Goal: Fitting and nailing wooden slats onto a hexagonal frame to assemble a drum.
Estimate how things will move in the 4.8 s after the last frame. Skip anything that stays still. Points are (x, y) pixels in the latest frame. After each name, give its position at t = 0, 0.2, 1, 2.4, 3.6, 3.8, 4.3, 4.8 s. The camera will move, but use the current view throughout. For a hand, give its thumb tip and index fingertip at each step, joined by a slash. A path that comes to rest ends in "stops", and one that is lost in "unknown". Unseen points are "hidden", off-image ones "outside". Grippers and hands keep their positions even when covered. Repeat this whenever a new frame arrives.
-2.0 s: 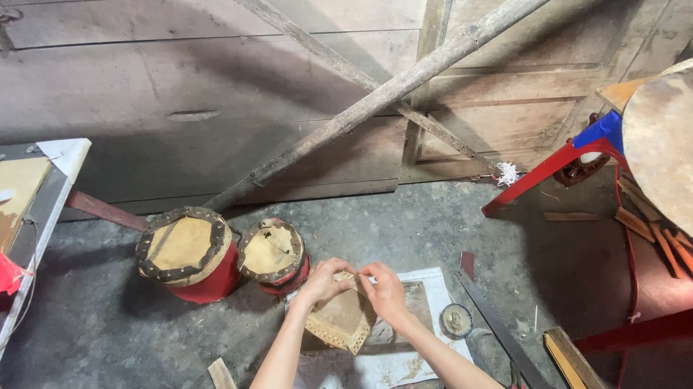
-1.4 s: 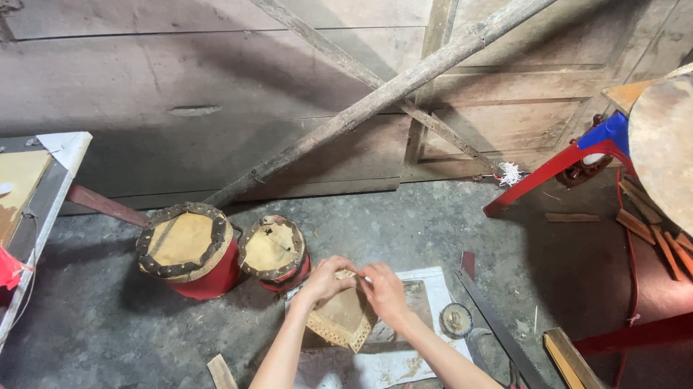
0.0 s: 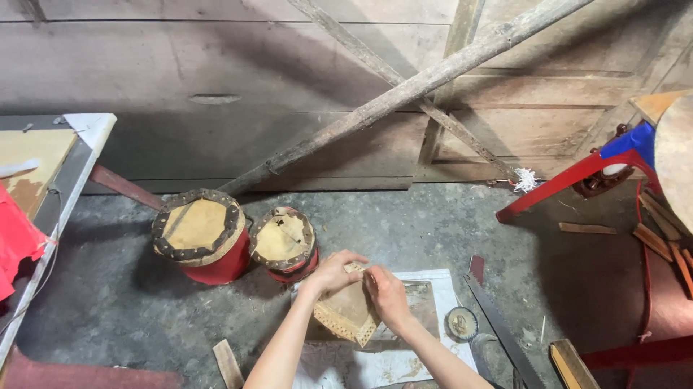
left hand: (359, 277)/(364, 263) (358, 277)/(355, 246) (336, 293)/(322, 274) (358, 288)/(349, 265) (357, 281)/(357, 274) stops

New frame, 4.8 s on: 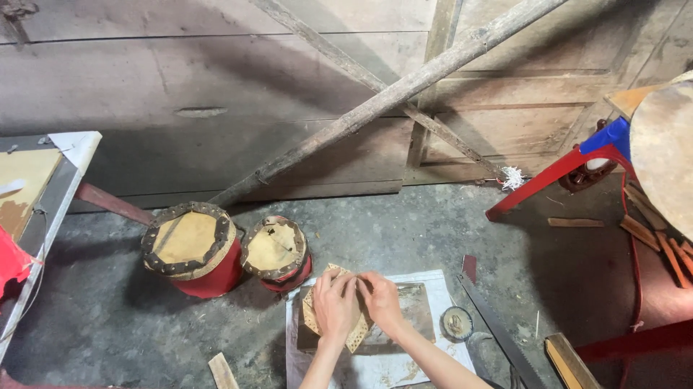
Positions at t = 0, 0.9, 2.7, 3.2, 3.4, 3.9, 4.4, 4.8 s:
metal claw hammer: hidden hidden hidden hidden hidden (508, 332) (372, 299) (372, 291)
thin wooden slat: (357, 279) hidden (379, 312) (380, 312) (380, 312) (374, 310) (361, 298) (358, 298)

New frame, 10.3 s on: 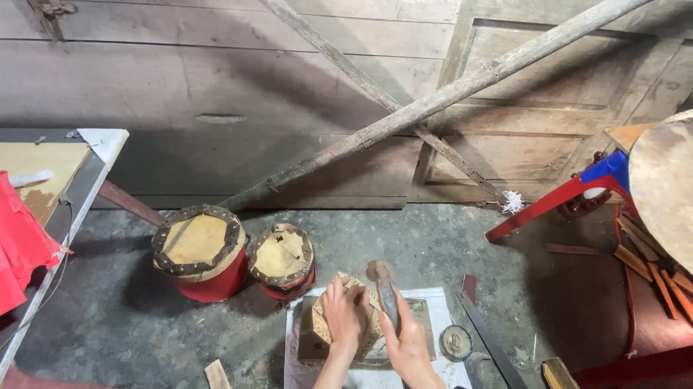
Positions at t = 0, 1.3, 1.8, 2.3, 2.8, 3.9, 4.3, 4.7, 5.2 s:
metal claw hammer: (388, 298) (388, 304) (386, 307) (385, 307) (381, 302) (377, 304) (374, 309) (389, 301) (381, 300)
left hand: (365, 295)/(362, 292) (366, 295)/(363, 292) (359, 301)/(362, 291) (360, 304)/(360, 288) (368, 309)/(358, 286) (364, 301)/(357, 284) (364, 310)/(354, 286) (361, 308)/(354, 287) (368, 303)/(356, 282)

